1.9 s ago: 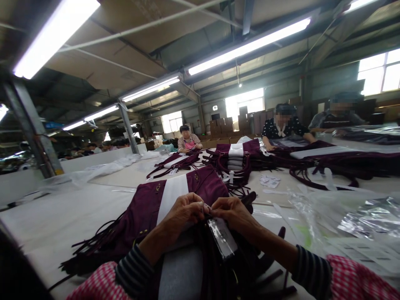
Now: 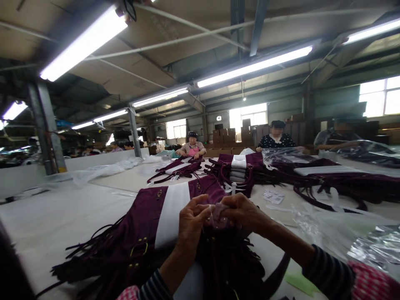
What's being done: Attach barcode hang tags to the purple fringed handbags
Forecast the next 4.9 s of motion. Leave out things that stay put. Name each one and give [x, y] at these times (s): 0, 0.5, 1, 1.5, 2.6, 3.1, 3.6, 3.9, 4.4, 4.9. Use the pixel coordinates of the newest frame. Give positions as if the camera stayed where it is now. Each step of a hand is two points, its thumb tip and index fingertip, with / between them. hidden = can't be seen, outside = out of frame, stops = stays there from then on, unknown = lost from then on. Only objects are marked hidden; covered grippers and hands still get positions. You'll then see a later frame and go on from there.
barcode tag in clear plastic sleeve: [218, 217] [214, 217] [213, 221] [213, 223] [236, 244] [250, 262] [270, 289] stops
left hand: [214, 205]/[206, 197] [213, 205]/[199, 186] [211, 209]/[210, 182] [211, 213]/[214, 189] [234, 245]/[252, 234] unknown
right hand: [222, 214]/[221, 218] [209, 210]/[212, 209] [210, 206]/[214, 200] [215, 215]/[216, 217] [243, 231]/[238, 222] outside unknown

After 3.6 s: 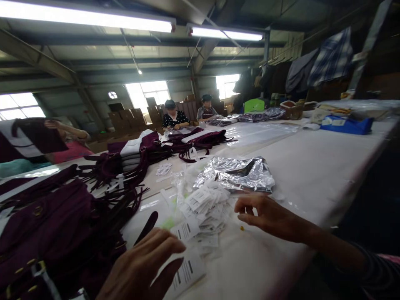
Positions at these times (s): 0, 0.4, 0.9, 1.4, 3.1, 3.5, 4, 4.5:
barcode tag in clear plastic sleeve: [80, 295] [80, 295] [80, 295] [80, 295] hidden outside stops
white paper barcode hang tag: hidden hidden hidden hidden hidden outside [129, 271] [112, 281]
left hand: [179, 258]/[185, 258] [214, 225]/[216, 233] [199, 230]/[201, 220] [199, 243]/[200, 237] unknown
right hand: [241, 216]/[241, 219] [246, 234]/[241, 225] [244, 224]/[245, 228] [243, 225]/[245, 229] outside [55, 268]/[66, 251] [82, 262]/[85, 265] [48, 277]/[55, 279]

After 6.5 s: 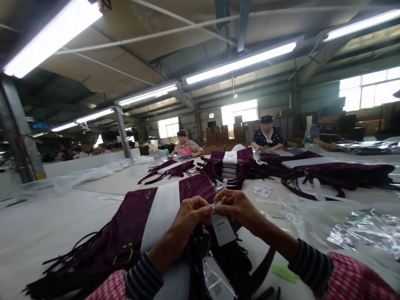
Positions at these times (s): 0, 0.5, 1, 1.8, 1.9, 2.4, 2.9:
white paper barcode hang tag: [223, 228] [216, 230] [213, 240] [211, 241] [212, 241] [214, 247] [215, 247]
left hand: [214, 206]/[209, 211] [211, 208]/[205, 213] [204, 206]/[200, 210] [205, 212]/[204, 216] [205, 213]/[203, 216] [205, 216]/[204, 219] [206, 217]/[204, 218]
right hand: [215, 210]/[215, 205] [212, 206]/[212, 212] [213, 205]/[212, 210] [204, 209]/[207, 214] [204, 209]/[208, 214] [203, 214]/[207, 218] [203, 212]/[207, 218]

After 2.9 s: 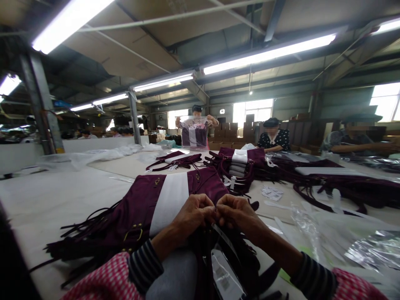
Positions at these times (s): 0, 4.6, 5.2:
purple fringed handbag with white wrap: [170, 202] [175, 144] [179, 159]
left hand: [217, 210]/[214, 211] [135, 135]/[128, 130] [128, 240]/[134, 224]
right hand: [216, 205]/[218, 211] [198, 139]/[200, 139] [222, 209]/[221, 211]

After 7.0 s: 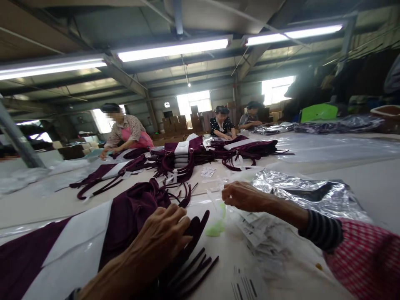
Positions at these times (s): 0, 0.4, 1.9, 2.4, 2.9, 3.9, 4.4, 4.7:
purple fringed handbag with white wrap: [78, 246] [78, 246] [78, 246] [91, 267] [89, 263] [112, 248] [105, 258] [109, 262]
small white tag strip: hidden [207, 172] [143, 259] hidden hidden [119, 277] [141, 259] [157, 246]
left hand: [186, 236]/[186, 231] [193, 223]/[185, 233] outside outside outside [86, 279]/[89, 286] [111, 292]/[115, 292] outside
right hand: [227, 199]/[227, 204] [208, 175]/[208, 172] [140, 262]/[148, 260] [140, 278]/[140, 280] [123, 286]/[128, 284] [115, 294]/[126, 290] outside/[132, 290] [163, 234]/[161, 233]

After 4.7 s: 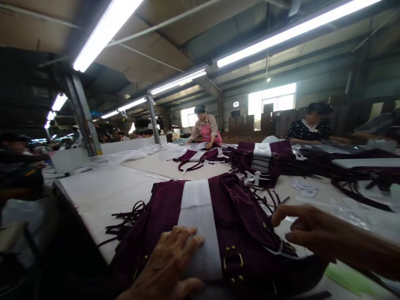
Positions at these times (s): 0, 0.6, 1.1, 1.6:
left hand: [195, 283]/[202, 245] [198, 217]/[209, 224] [201, 222]/[214, 233] [201, 215]/[207, 221]
right hand: [288, 241]/[277, 236] [258, 228]/[245, 231] [248, 220]/[235, 212] [248, 218]/[242, 217]

